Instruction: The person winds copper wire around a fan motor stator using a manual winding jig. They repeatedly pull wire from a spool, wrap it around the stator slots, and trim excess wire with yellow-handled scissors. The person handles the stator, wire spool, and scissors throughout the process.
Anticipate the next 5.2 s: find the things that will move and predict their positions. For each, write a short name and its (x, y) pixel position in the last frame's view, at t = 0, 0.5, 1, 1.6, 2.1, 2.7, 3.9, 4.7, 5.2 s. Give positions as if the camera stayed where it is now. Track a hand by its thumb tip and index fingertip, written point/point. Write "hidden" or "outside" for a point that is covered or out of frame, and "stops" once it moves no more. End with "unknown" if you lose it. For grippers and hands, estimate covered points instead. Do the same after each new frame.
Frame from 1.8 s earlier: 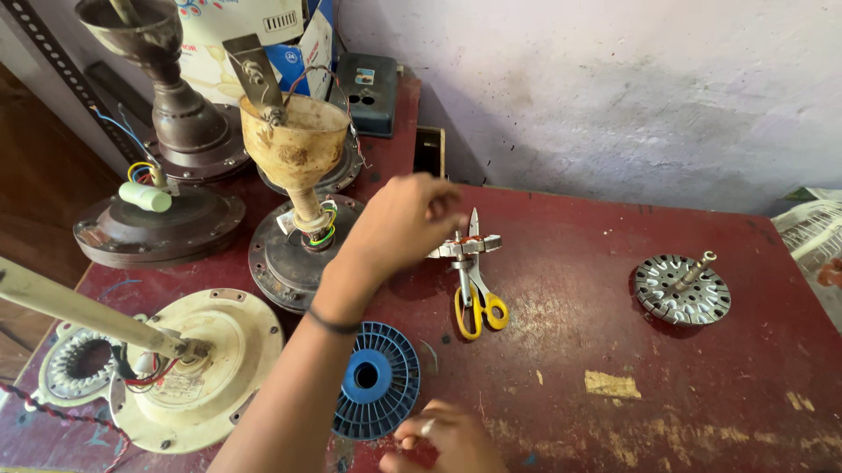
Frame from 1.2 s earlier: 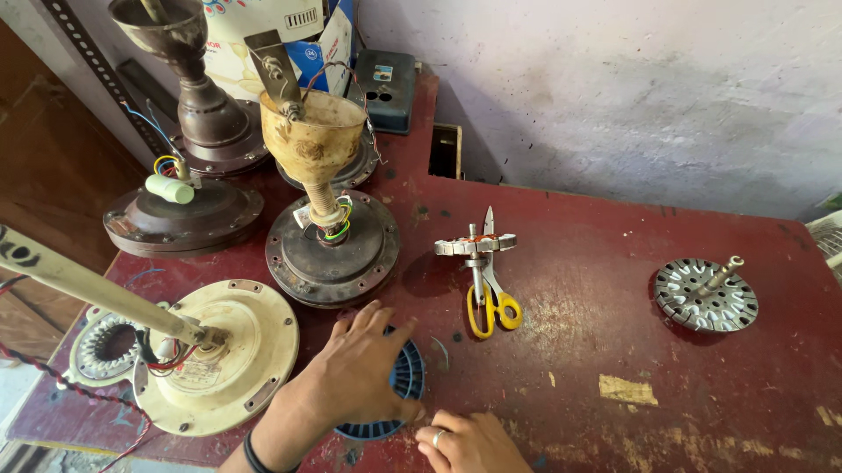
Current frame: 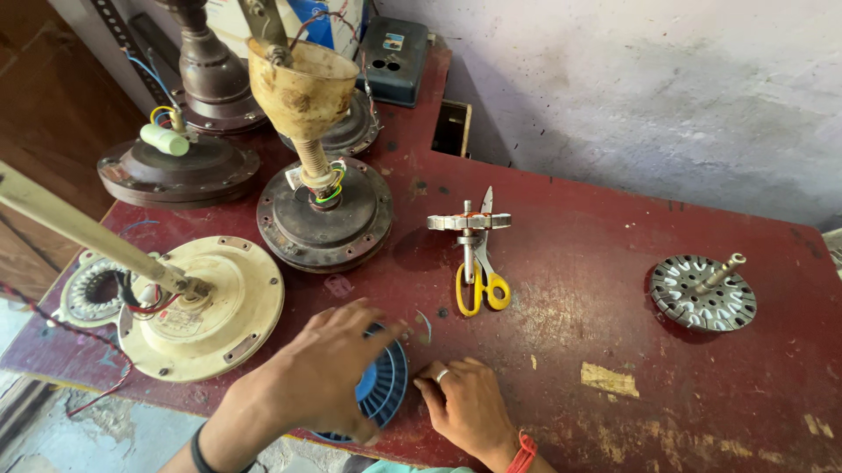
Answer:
thin copper wire strand: hidden hidden hidden hidden (444, 296) (439, 312) (444, 281) (472, 306) (452, 330)
left hand: (362, 443)/(391, 323) (381, 447)/(404, 324) (370, 448)/(422, 369) (375, 439)/(412, 364) (430, 257)/(435, 232) (447, 234)/(460, 218) (435, 214)/(444, 214) (445, 231)/(450, 216) (449, 231)/(449, 223)
right hand: (421, 379)/(431, 384) (420, 383)/(427, 384) (417, 391)/(422, 389) (410, 395)/(411, 393) (405, 405)/(407, 386) (454, 272)/(451, 271) (441, 296)/(441, 299) (486, 319)/(477, 317) (460, 244)/(455, 248)

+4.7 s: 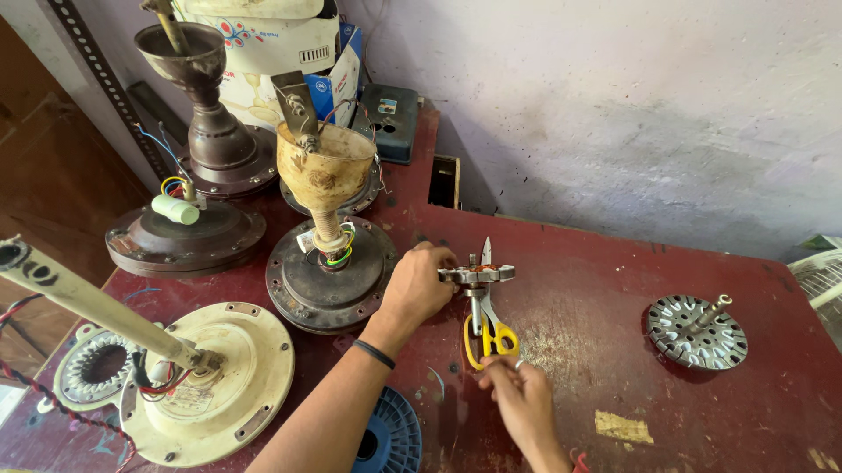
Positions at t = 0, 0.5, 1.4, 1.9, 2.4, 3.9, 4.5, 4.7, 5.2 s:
thin copper wire strand: (476, 355) (462, 382) (459, 365) (456, 334) (458, 340) (474, 313) (459, 312) (468, 392) (445, 411)
left hand: (448, 283)/(452, 268) (453, 283)/(452, 275) (454, 289)/(470, 267) (463, 285)/(469, 257) (468, 277)/(474, 264) (465, 277)/(472, 262) (461, 278)/(460, 262) (464, 278)/(459, 263) (451, 268)/(453, 269)
right hand: (491, 367)/(482, 366) (463, 295)/(458, 298) (464, 387)/(459, 377) (483, 322)/(468, 305) (478, 287)/(472, 289) (487, 287)/(481, 289) (460, 306)/(457, 314) (467, 323)/(464, 328) (454, 314)/(450, 311)

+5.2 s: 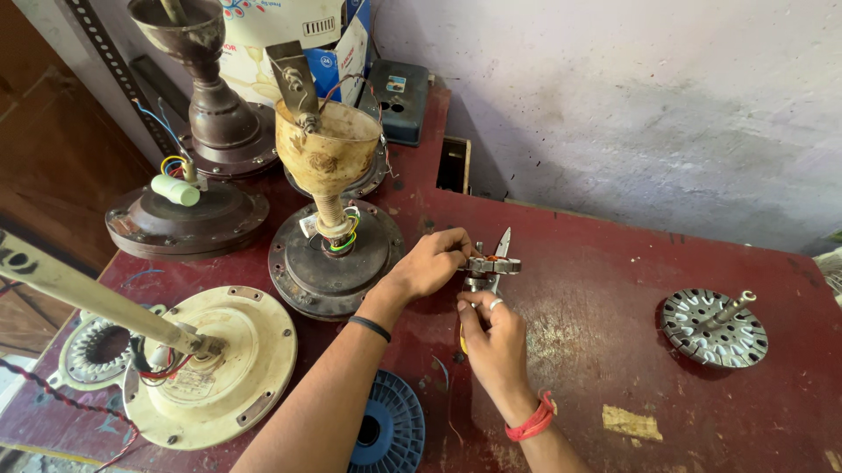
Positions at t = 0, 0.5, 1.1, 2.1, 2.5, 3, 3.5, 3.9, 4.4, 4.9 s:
thin copper wire strand: (450, 401) (469, 345) (476, 304) (465, 370) (435, 337) (441, 335) (441, 333) (458, 317) (456, 416) (469, 372)
left hand: (459, 256)/(461, 256) (473, 264)/(480, 254) (479, 266)/(481, 253) (475, 286)/(470, 262) (480, 282)/(476, 261) (474, 280)/(481, 258) (467, 271)/(481, 254) (464, 271)/(477, 257) (469, 270)/(483, 253) (469, 309)/(477, 287)
right hand: (461, 303)/(458, 300) (474, 354)/(468, 348) (479, 296)/(475, 294) (476, 389)/(473, 393) (481, 377)/(478, 383) (482, 372)/(479, 381) (472, 313)/(468, 313) (462, 311)/(461, 311) (466, 437)/(463, 426) outside/(404, 472)

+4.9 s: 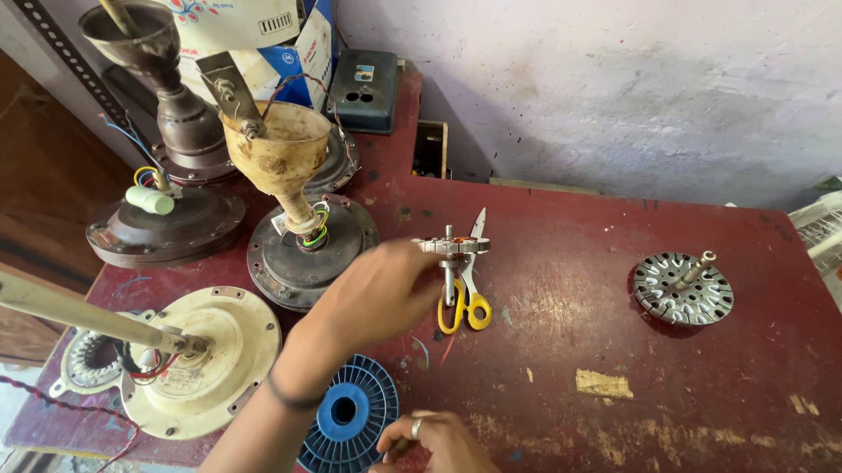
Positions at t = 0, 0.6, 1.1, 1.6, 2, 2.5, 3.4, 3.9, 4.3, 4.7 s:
blue plastic wire spool: (345, 414) (356, 357) (364, 338) (349, 357) (345, 361) (342, 377) (313, 394) (324, 405) stops
thin copper wire strand: (447, 348) (415, 368) hidden hidden hidden hidden hidden hidden hidden hidden
left hand: (435, 290)/(443, 268) (381, 415)/(359, 294) (416, 360)/(341, 283) (358, 426)/(376, 299) (351, 440)/(392, 330) (376, 418)/(361, 317) (360, 441)/(371, 348) (342, 455)/(339, 359) (355, 439)/(387, 381) (372, 444)/(396, 376)
right hand: (377, 467)/(391, 445) (418, 384)/(417, 379) (351, 441)/(353, 413) (435, 426)/(438, 427) (431, 410)/(437, 410) (436, 405)/(435, 404) (429, 401)/(430, 406) (428, 401)/(423, 405) (424, 412)/(414, 407) (410, 404)/(402, 397)

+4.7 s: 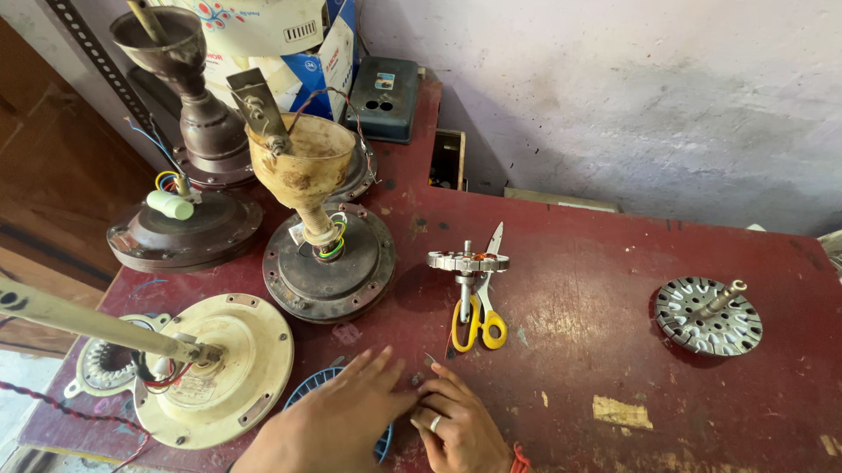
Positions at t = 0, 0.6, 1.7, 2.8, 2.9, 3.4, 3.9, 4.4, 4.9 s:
thin copper wire strand: hidden (443, 336) (444, 310) (448, 325) (448, 329) (456, 363) (463, 349) (465, 314) (455, 358)
left hand: (380, 462)/(406, 392) (451, 253)/(461, 246) (455, 261)/(468, 262) (463, 264)/(469, 256) (465, 263)/(475, 254) (467, 272)/(483, 256) (474, 283)/(487, 256) (470, 279)/(486, 255) (465, 279)/(474, 256)
right hand: (420, 421)/(412, 414) (465, 288)/(464, 291) (455, 267)/(449, 265) (448, 335)/(444, 340) (450, 336)/(443, 336) (477, 276)/(478, 277) (470, 358)/(465, 354) (470, 302)/(469, 299) (465, 373)/(459, 370)

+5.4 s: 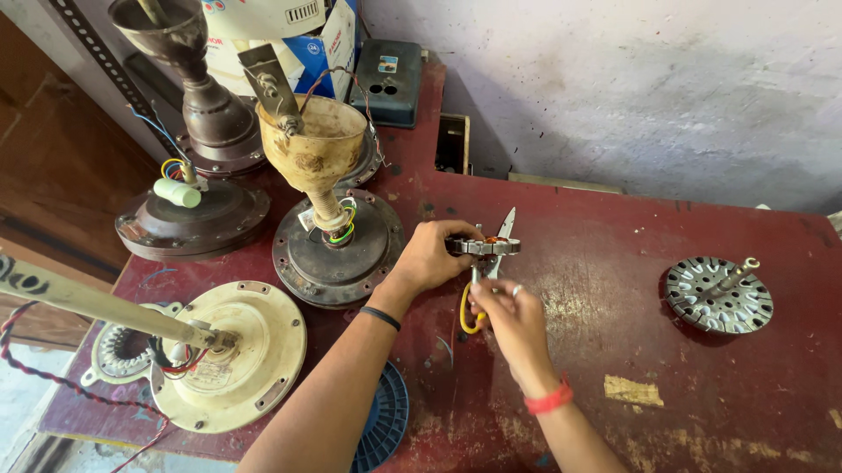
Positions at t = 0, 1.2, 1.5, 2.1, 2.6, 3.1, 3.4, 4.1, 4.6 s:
fan stator with copper windings and shaft: (482, 247) (485, 251) (485, 250) (483, 248) (475, 248) (475, 248) (459, 250) (483, 249) (482, 251)
thin copper wire strand: (471, 296) (470, 360) (474, 353) (472, 313) (472, 301) (479, 296) (456, 361) (467, 377) (474, 296)
left hand: (469, 258)/(478, 237) (475, 262)/(481, 243) (476, 262)/(483, 242) (472, 263)/(483, 238) (464, 286)/(462, 298) (472, 321)/(469, 334) (476, 349)/(466, 351) (478, 274)/(483, 282) (482, 319)/(474, 321)
right hand: (474, 292)/(474, 289) (482, 276)/(482, 278) (483, 323)/(477, 319) (476, 310)/(484, 296) (479, 302)/(476, 299) (492, 288)/(490, 281) (468, 278)/(465, 274) (478, 314)/(473, 307) (487, 282)/(484, 275)

